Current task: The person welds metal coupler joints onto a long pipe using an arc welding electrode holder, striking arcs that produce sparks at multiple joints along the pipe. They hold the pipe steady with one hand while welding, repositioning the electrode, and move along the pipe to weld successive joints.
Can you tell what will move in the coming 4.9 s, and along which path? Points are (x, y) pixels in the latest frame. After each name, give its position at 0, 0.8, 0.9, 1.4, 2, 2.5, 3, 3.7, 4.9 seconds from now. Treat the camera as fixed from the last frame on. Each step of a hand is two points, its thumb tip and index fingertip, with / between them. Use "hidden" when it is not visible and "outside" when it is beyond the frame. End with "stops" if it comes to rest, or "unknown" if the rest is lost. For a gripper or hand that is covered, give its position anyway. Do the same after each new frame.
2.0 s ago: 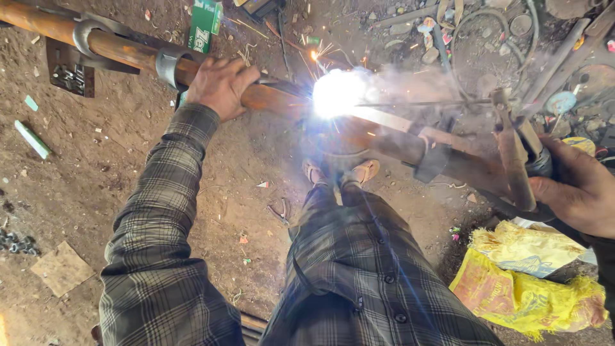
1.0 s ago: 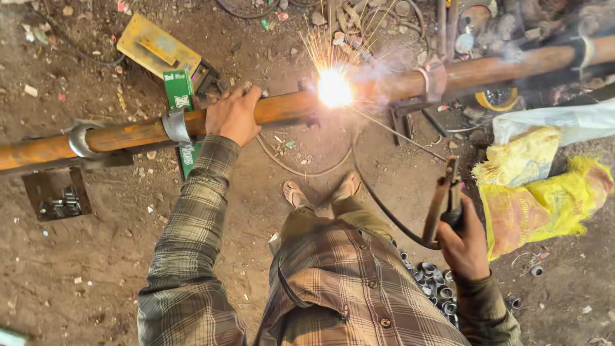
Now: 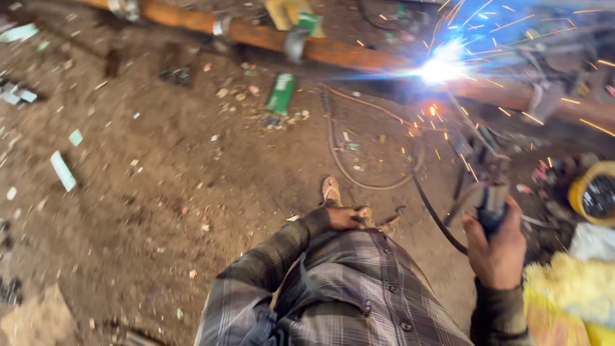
welding electrode holder with rod: (492, 197) (467, 241) (443, 236) (410, 240) (402, 241) (436, 253) (433, 242) (336, 230) (296, 160)
small dark metal pins (handful): hidden hidden hidden (188, 82) (177, 57) (315, 40) (375, 63) (392, 61) (276, 107)
left hand: (370, 229)/(369, 227) (219, 108)/(217, 100) (186, 88)/(184, 80) (193, 90)/(191, 79) (180, 60)/(179, 54) (327, 48)/(332, 45) (373, 71)/(380, 64) (388, 75)/(398, 74) (272, 112)/(287, 120)
right hand: (469, 216)/(503, 194) (442, 230)/(443, 234) (427, 220)/(434, 218) (391, 230)/(418, 229) (385, 232)/(413, 233) (418, 239)/(441, 241) (414, 231)/(432, 230) (321, 226)/(345, 220) (276, 158)/(303, 162)

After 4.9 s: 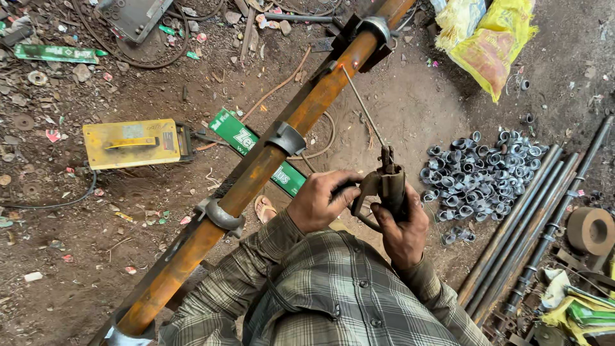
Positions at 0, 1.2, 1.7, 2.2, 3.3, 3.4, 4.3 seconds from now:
welding electrode holder with rod: (389, 187) (374, 186) (372, 183) (374, 184) (380, 170) stops
small dark metal pins (handful): (343, 186) (328, 187) (326, 187) (327, 189) (303, 227) (302, 231) (288, 239)
left hand: (354, 192)/(360, 180) (342, 190)/(344, 179) (338, 188)/(342, 176) (343, 197)/(345, 177) (317, 233)/(314, 230) (317, 237)/(314, 235) (307, 244)/(303, 241)
right hand: (378, 207)/(394, 181) (365, 209)/(382, 176) (364, 208)/(378, 175) (365, 208)/(380, 176) (370, 197)/(380, 168) (369, 196)/(378, 169) (368, 193)/(374, 169)

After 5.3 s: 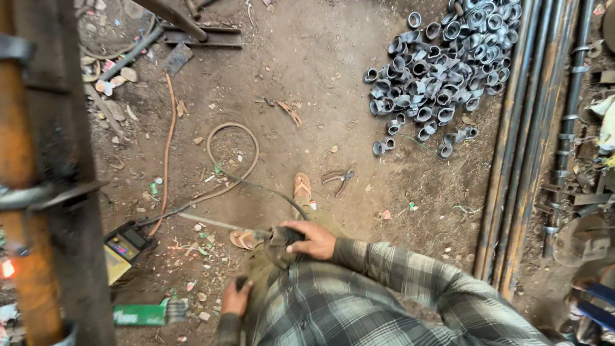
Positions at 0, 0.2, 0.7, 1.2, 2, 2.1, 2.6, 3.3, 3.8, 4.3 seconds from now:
welding electrode holder with rod: (282, 240) (282, 241) (299, 179) (265, 266) (262, 302) (260, 306) (246, 320) (231, 340) (229, 342) (226, 343)
left hand: (255, 273)/(248, 267) (260, 262)/(253, 260) (243, 287)/(232, 278) outside outside outside outside outside outside outside
right hand: (291, 251)/(282, 227) (289, 250)/(279, 227) (299, 191)/(296, 179) (261, 280)/(251, 259) (265, 315)/(253, 293) (265, 319)/(253, 298) (253, 333)/(243, 315) outside/(226, 330) outside/(226, 335) outside/(222, 337)

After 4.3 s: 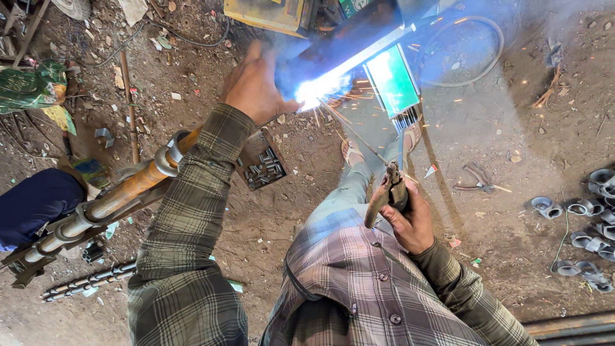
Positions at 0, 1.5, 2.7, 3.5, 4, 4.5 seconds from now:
welding electrode holder with rod: (391, 190) outside outside (447, 131) (421, 136) (424, 140)
left hand: (298, 107)/(277, 57) (260, 131)/(240, 99) (265, 130)/(242, 95) (259, 128)/(231, 104) (347, 238)/(332, 226) outside
right hand: (382, 206)/(391, 182) (483, 10)/outside outside (442, 156)/(456, 117) (419, 157)/(425, 117) (421, 160)/(421, 124)

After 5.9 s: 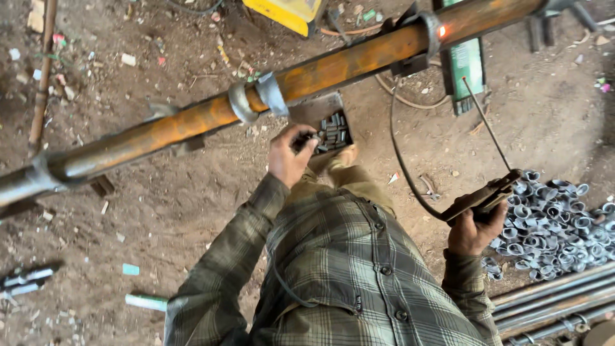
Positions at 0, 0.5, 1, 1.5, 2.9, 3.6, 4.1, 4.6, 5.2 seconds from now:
welding electrode holder with rod: (483, 199) (470, 182) (435, 218) (373, 216) (336, 161) (332, 156) (337, 157) (350, 155) (371, 147)
small dark metal pins (handful): (303, 141) (335, 54) (344, 35) (358, 41) (248, 59) hidden hidden hidden hidden
round silver coupler ring: (241, 103) (241, 103) (241, 103) (241, 103) (241, 103) (241, 103) (195, 136) (173, 124) (182, 127)
flared blue-grey coupler cup: (272, 94) (272, 94) (272, 94) (272, 94) (272, 94) (304, 79) (308, 85) stops
left hand: (315, 140)/(312, 132) (346, 55)/(340, 48) (354, 49)/(355, 45) (359, 56)/(372, 49) (255, 72)/(259, 63) (312, 107)/(316, 73) (215, 150)/(222, 109) (183, 118)/(183, 92) (245, 202)/(244, 180)
right hand: (466, 204)/(483, 196) (455, 185)/(468, 179) (419, 218)/(441, 208) (354, 223)/(367, 213) (317, 173)/(354, 156) (311, 170)/(346, 151) (317, 170)/(350, 151) (327, 169)/(355, 148) (354, 169)/(374, 143)

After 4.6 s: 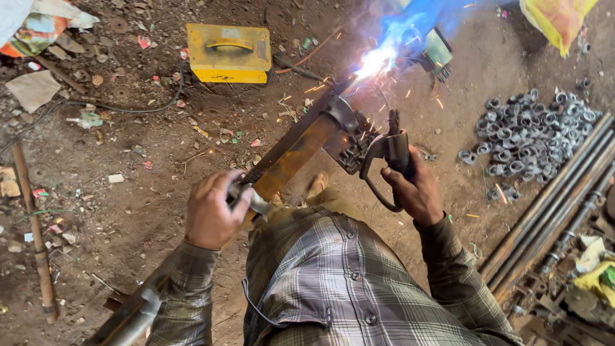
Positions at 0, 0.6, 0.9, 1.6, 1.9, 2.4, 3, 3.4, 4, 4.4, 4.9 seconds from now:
welding electrode holder with rod: (395, 151) (406, 137) (413, 131) (428, 143) (399, 191) (376, 233) (335, 243) (324, 235) stops
left hand: (250, 191)/(240, 170) (326, 236)/(315, 218) (320, 256)/(304, 241) (314, 259)/(298, 248) (243, 207)/(223, 187) (258, 210)/(226, 176) (249, 216)/(214, 186) (252, 214)/(214, 184) (252, 212)/(226, 178) (233, 213)/(217, 182) (235, 209)/(215, 172)
right hand: (384, 171)/(395, 144) (403, 160)/(405, 133) (410, 155)/(411, 127) (421, 159)/(419, 144) (401, 210)/(396, 189) (376, 252)/(375, 224) (340, 260)/(338, 243) (327, 254)/(326, 239) (321, 254)/(324, 243) stops

